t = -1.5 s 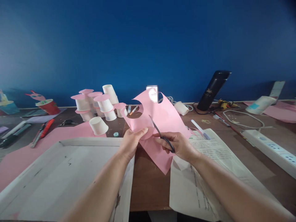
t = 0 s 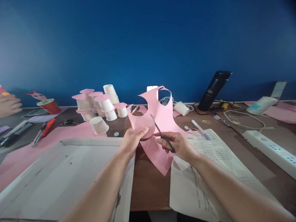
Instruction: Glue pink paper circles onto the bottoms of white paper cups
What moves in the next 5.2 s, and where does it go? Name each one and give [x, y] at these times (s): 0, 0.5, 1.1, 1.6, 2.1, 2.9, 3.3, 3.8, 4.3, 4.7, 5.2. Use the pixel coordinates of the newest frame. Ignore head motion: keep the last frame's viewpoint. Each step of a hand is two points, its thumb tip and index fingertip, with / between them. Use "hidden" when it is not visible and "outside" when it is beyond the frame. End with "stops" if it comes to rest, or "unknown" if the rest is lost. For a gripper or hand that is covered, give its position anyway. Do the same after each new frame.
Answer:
pink paper sheet with cutouts: [162, 126] [162, 127] [162, 127] [162, 127] [162, 128] [161, 128] [162, 127] [161, 128] [159, 129] [158, 130] [158, 135]

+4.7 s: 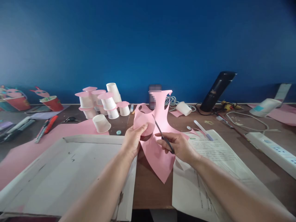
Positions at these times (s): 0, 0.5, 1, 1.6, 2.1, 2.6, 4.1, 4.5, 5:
pink paper sheet with cutouts: [161, 129] [161, 134] [160, 136] [160, 142] [161, 146] [159, 149] stops
left hand: [149, 124]/[148, 124] [149, 124]/[148, 125] [149, 123]/[148, 124] [148, 122]/[147, 124] [148, 122]/[147, 122] [151, 124]/[149, 134] stops

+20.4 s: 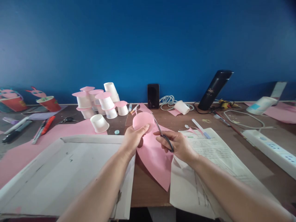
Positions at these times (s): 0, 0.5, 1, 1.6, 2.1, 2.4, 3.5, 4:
left hand: [149, 124]/[143, 135] [148, 124]/[145, 132] [150, 125]/[144, 135] [148, 124]/[146, 129] stops

